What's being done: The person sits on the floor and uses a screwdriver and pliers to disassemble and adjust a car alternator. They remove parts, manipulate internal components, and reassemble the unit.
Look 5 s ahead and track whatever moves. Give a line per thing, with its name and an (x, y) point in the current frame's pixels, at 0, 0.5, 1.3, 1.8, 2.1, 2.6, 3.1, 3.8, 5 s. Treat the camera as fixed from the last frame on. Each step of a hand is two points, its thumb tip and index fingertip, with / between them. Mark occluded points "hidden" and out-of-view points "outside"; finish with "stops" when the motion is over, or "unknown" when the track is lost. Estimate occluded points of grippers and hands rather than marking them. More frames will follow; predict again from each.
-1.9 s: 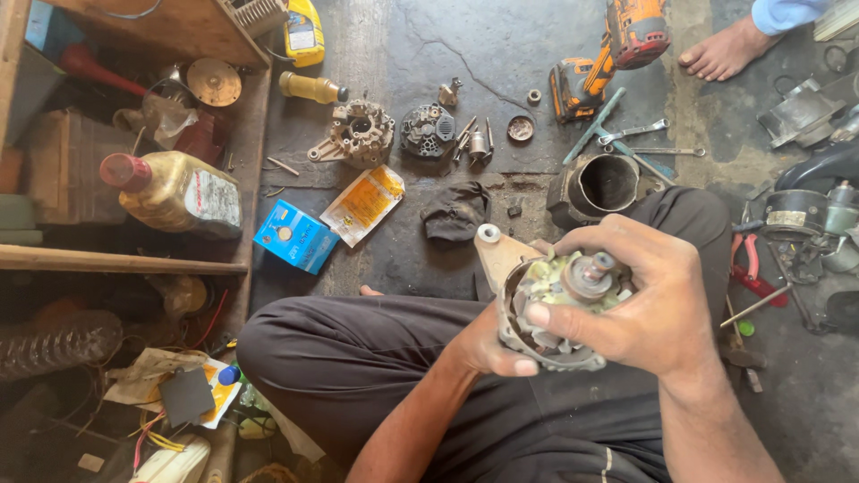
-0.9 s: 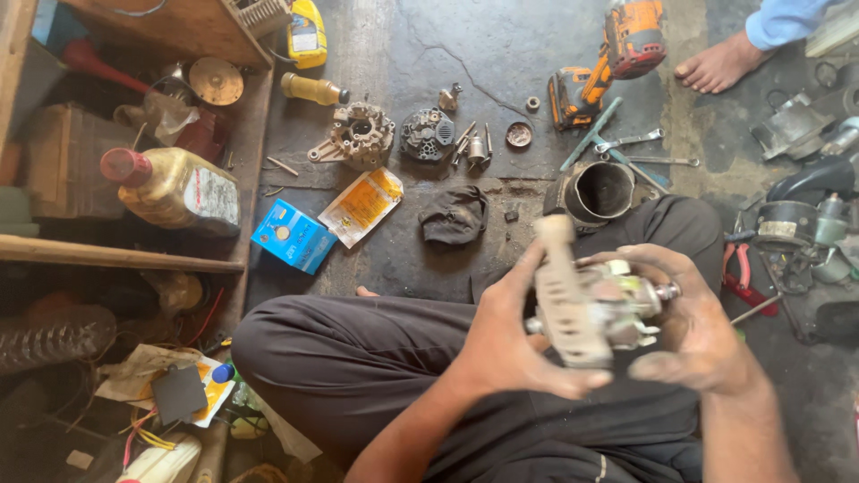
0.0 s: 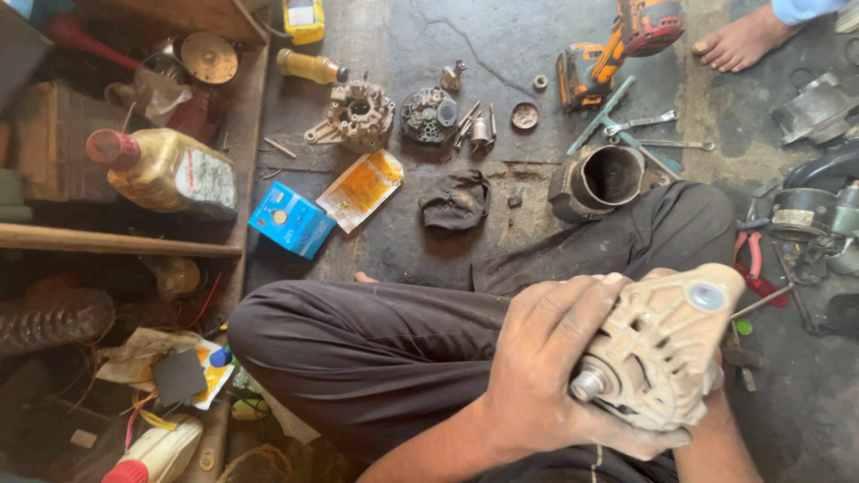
alternator front housing with rotor: (651, 352) (668, 389) (663, 383) (649, 359) (630, 328) (612, 313) (607, 309) (586, 270) (531, 261)
left hand: (668, 441)/(601, 290) (658, 477)/(626, 330) (659, 476)/(616, 318) (662, 451)/(597, 296) (651, 438)/(583, 283) (580, 366)/(581, 304) (576, 350)/(571, 289) (626, 326)/(554, 215) (536, 297)/(540, 244)
right hand: (734, 359)/(673, 282) (739, 365)/(683, 310) (722, 332)/(658, 301) (723, 357)/(651, 275) (703, 336)/(638, 262) (685, 339)/(621, 262) (667, 326)/(621, 264) (622, 262)/(583, 250) (739, 300)/(761, 288)

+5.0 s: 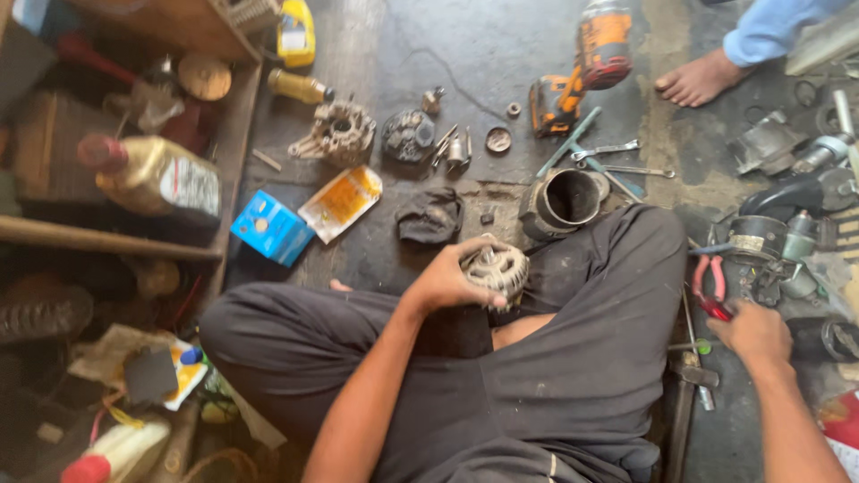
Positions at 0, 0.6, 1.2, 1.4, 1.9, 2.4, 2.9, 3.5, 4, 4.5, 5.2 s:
alternator front housing with rotor: (495, 271) (478, 275) (488, 281) (489, 280) (471, 273) (455, 282) stops
long red-handled screwdriver: (717, 310) (787, 299) (652, 287) (655, 259) (574, 240) (481, 279) (513, 387) (500, 313) (511, 304) (532, 362) (596, 275)
left hand: (500, 307)/(508, 257) (503, 292)/(494, 245) (513, 296)/(506, 243) (515, 297)/(507, 242) (492, 283)/(489, 238) (434, 230)/(437, 223) (291, 115)/(312, 127) (512, 267)/(482, 290) (515, 258)/(489, 283) (554, 299)/(522, 321) (416, 231)/(408, 242)
right hand: (708, 323)/(729, 312) (774, 333)/(775, 301) (708, 316)/(674, 280) (711, 274)/(681, 245) (623, 294)/(607, 279) (501, 315)/(485, 308) (526, 368)/(515, 358) (527, 348)/(532, 309) (556, 362)/(555, 326) (550, 390)/(522, 382) (604, 349)/(602, 313)

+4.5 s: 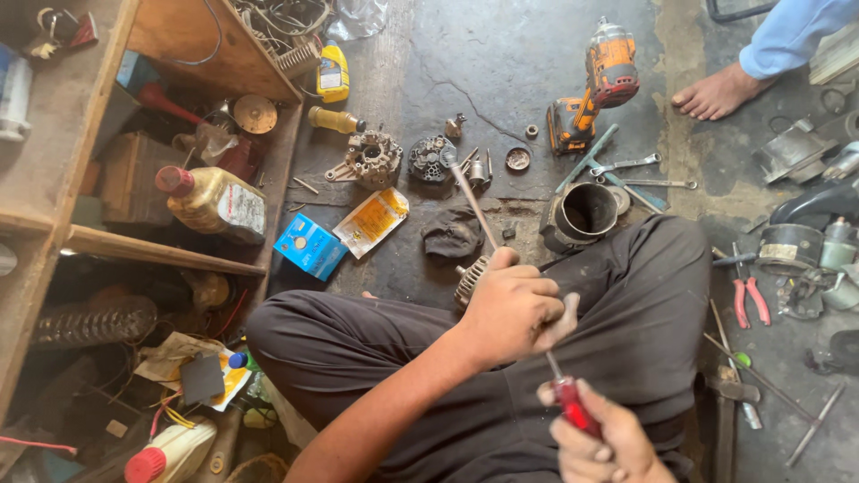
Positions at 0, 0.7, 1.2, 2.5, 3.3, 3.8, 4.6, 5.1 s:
alternator front housing with rotor: (471, 282) (471, 282) (481, 281) (468, 279) (471, 280) (471, 278) (481, 278) (490, 280)
long red-handled screwdriver: (550, 360) (617, 282) (583, 301) (588, 322) (556, 342) (558, 342) (561, 343) (608, 334)
left hand: (570, 302)/(540, 322) (444, 249)/(438, 261) (503, 294)/(460, 265) (502, 295)/(459, 253) (503, 294)/(459, 257) (499, 291)/(458, 257) (503, 302)/(473, 260) (489, 307)/(491, 267)
right hand: (572, 392)/(545, 385) (628, 357)/(626, 323) (612, 362)/(602, 337) (636, 364)/(615, 321) (594, 387)/(580, 345) (595, 388)/(585, 353) (595, 392)/(589, 359) (653, 378)/(640, 343)

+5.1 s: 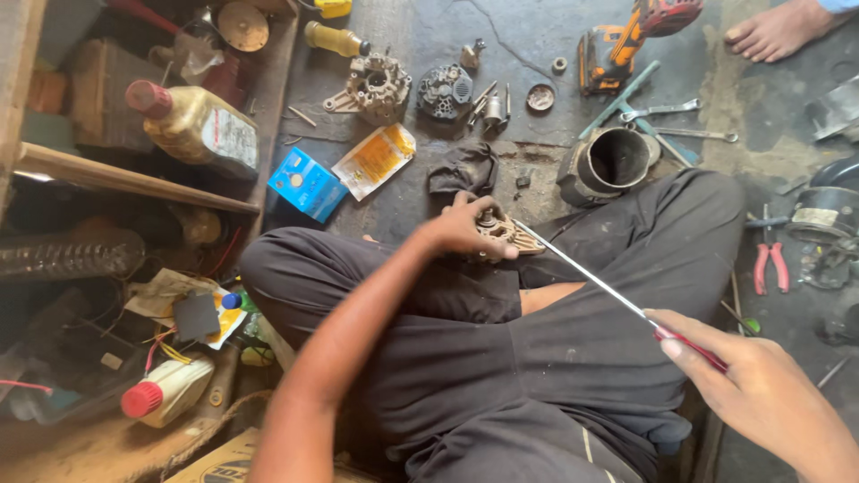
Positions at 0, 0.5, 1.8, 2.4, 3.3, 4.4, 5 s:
alternator front housing with rotor: (499, 233) (481, 244) (484, 243) (496, 255) (474, 232) (491, 234) (490, 235)
long red-handled screwdriver: (621, 299) (600, 297) (586, 302) (614, 326) (600, 291) (589, 280) (585, 290)
black rag: (463, 170) (463, 170) (458, 180) (461, 180) (447, 160) stops
left hand: (494, 259)/(499, 217) (483, 191)/(483, 220) (469, 174)/(470, 203) (498, 208)/(466, 204) (471, 265)/(462, 209) (488, 267)/(473, 215) (481, 269)/(469, 220)
right hand: (665, 348)/(655, 310) (637, 331)/(624, 302) (616, 335)/(607, 308) (653, 360)/(651, 333) (640, 318)/(628, 295) (626, 310)/(615, 285) (617, 317)/(613, 299)

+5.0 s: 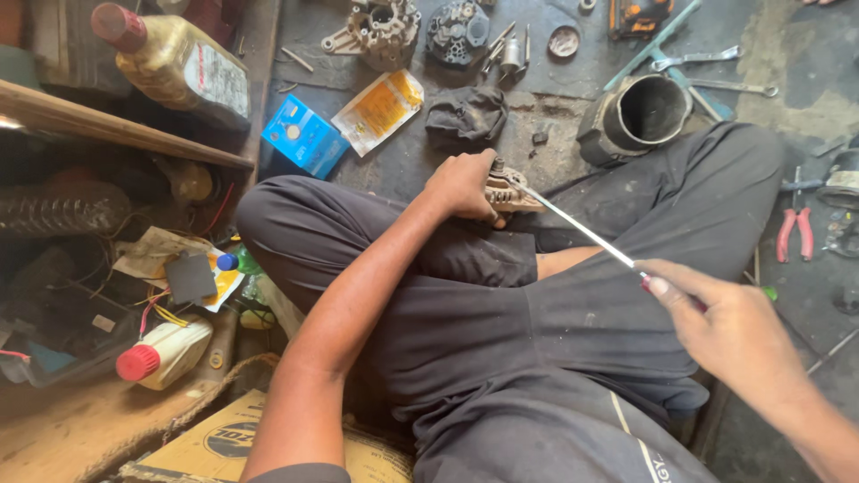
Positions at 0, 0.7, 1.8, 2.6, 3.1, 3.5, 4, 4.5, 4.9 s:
alternator front housing with rotor: (509, 190) (533, 181) (493, 141) (505, 144) (519, 195) (520, 191) (521, 183) (520, 174) (529, 172)
long red-handled screwdriver: (616, 254) (676, 212) (609, 227) (586, 199) (640, 269) (635, 280) (645, 252) (628, 267) (627, 253)
left hand: (498, 227)/(486, 173) (508, 193)/(540, 147) (514, 160)/(469, 120) (501, 160)/(496, 114) (506, 237)/(521, 163) (526, 216)/(517, 159) (539, 214)/(523, 156) (543, 195)/(523, 137) (547, 193)/(528, 143)
right hand: (651, 283)/(646, 263) (728, 263)/(719, 242) (624, 281)/(639, 249) (603, 248)/(603, 206) (677, 327)/(667, 300) (680, 333)/(673, 297) (704, 295)/(682, 278) (658, 302)/(648, 306) (658, 299)/(669, 290)

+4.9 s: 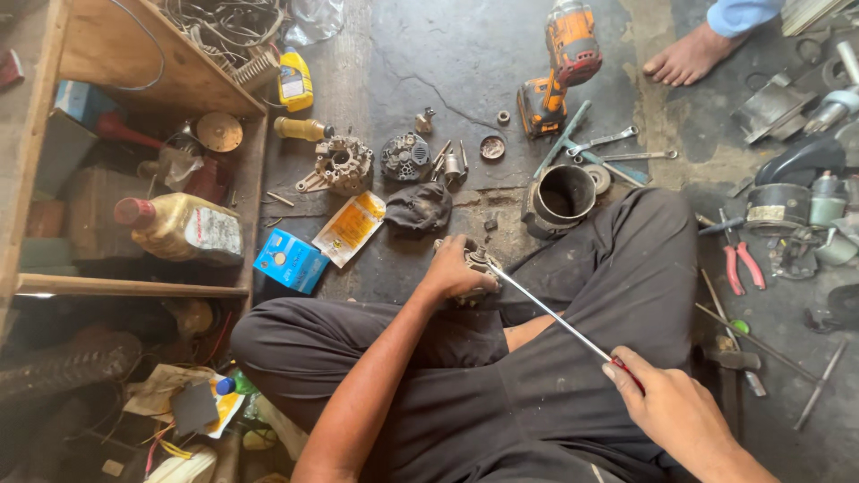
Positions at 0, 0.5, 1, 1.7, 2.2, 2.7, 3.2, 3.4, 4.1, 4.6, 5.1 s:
alternator front housing with rotor: (476, 271) (473, 272) (454, 275) (463, 265) (471, 265) (472, 266) (473, 264) (472, 265) (481, 271) (468, 268) (468, 268)
long red-handled screwdriver: (569, 327) (578, 337) (582, 342) (559, 375) stops
small dark round metal part: hidden hidden hidden hidden (745, 350) (486, 272) (492, 269) (490, 270) (530, 288) (680, 396) (778, 340)
left hand: (494, 286)/(471, 247) (490, 294)/(466, 252) (468, 299)/(443, 254) (480, 286)/(460, 247) (477, 282)/(473, 249) (484, 292)/(465, 240) (486, 295)/(466, 238) (486, 295)/(465, 239) (493, 313)/(481, 253) (492, 298)/(468, 246) (486, 296)/(462, 248)
right hand: (606, 365)/(617, 355) (620, 377)/(625, 362) (606, 400)/(616, 372) (708, 406)/(760, 398) (712, 348)/(736, 345) (482, 282)/(477, 256) (486, 282)/(483, 258) (486, 287)/(481, 257) (513, 304)/(527, 274) (660, 398)/(666, 389) (756, 341)/(769, 339)

